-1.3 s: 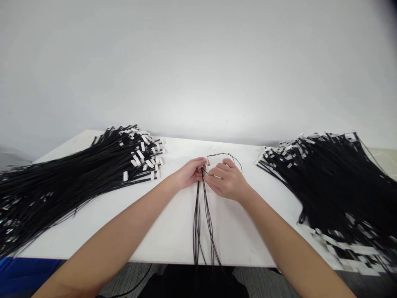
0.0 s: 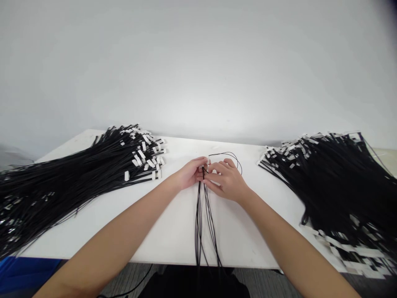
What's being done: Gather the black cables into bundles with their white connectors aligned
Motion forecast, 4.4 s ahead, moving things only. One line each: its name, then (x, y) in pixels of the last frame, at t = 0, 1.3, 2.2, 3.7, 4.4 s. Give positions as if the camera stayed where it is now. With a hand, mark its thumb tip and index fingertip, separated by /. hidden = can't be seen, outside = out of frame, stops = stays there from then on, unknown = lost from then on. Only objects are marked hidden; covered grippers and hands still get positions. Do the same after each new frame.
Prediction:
right hand: (207, 181)/(208, 180) (221, 183)/(215, 177) (267, 137)/(255, 138) (229, 158)/(227, 160) (227, 160)/(224, 160)

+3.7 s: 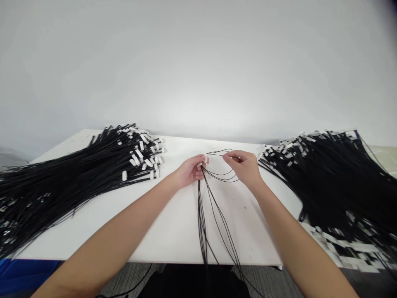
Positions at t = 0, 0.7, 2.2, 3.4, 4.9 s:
right hand: (227, 157)/(225, 159) (225, 159)/(222, 159) (212, 173)/(208, 178) (269, 137)/(267, 138) (231, 161)/(228, 162)

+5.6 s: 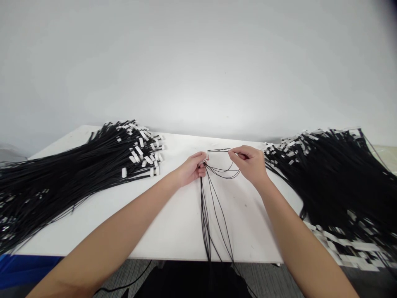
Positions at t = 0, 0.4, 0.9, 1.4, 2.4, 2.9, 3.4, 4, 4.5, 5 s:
left hand: (208, 155)/(208, 159) (210, 157)/(209, 162) (211, 158)/(209, 163) (211, 159)/(210, 164) (213, 162)/(212, 168) (211, 159)/(210, 164) (207, 155)/(207, 160) (208, 155)/(207, 160) stops
right hand: (233, 154)/(231, 157) (228, 156)/(226, 154) (226, 157)/(225, 157) (224, 158)/(224, 158) (222, 159)/(223, 160) (223, 158)/(223, 153) (215, 174)/(214, 177) (215, 172)/(212, 173) (283, 132)/(269, 134) (230, 152)/(227, 149)

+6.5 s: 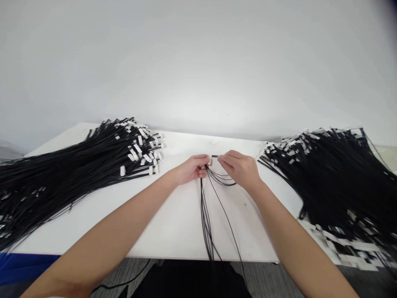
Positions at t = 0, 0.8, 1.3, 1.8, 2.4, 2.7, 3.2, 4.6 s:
left hand: (212, 159)/(210, 164) (210, 158)/(209, 162) (204, 152)/(203, 156) (208, 155)/(207, 158) (208, 152)/(209, 155) (209, 153)/(210, 155) (208, 152)/(210, 156) (211, 157)/(210, 162)
right hand: (223, 160)/(219, 160) (221, 162)/(216, 159) (226, 155)/(223, 154) (281, 131)/(275, 133) (225, 157)/(226, 162) (226, 158)/(226, 162) (228, 156)/(227, 158) (224, 157)/(221, 153)

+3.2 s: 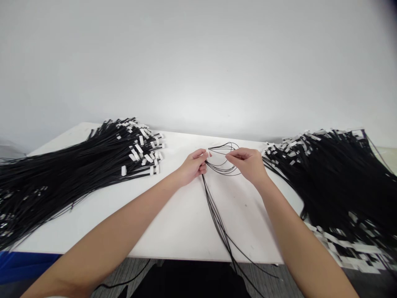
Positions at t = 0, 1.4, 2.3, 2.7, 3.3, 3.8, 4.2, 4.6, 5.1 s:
right hand: (229, 156)/(228, 159) (225, 158)/(222, 154) (209, 173)/(209, 180) (210, 169)/(211, 173) (268, 133)/(258, 135) (244, 143)/(241, 144) (226, 158)/(225, 160) stops

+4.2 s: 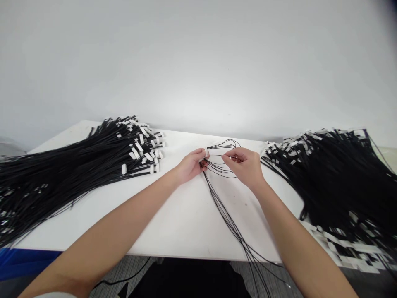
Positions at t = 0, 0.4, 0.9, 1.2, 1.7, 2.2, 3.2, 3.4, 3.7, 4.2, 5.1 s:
right hand: (226, 156)/(225, 159) (227, 157)/(225, 159) (226, 158)/(225, 159) (225, 159)/(222, 162) (218, 162)/(215, 163) (218, 162)/(214, 160) (216, 169)/(210, 174) (215, 168)/(212, 168) (227, 152)/(224, 156) (256, 135)/(252, 134) (231, 162)/(232, 165)

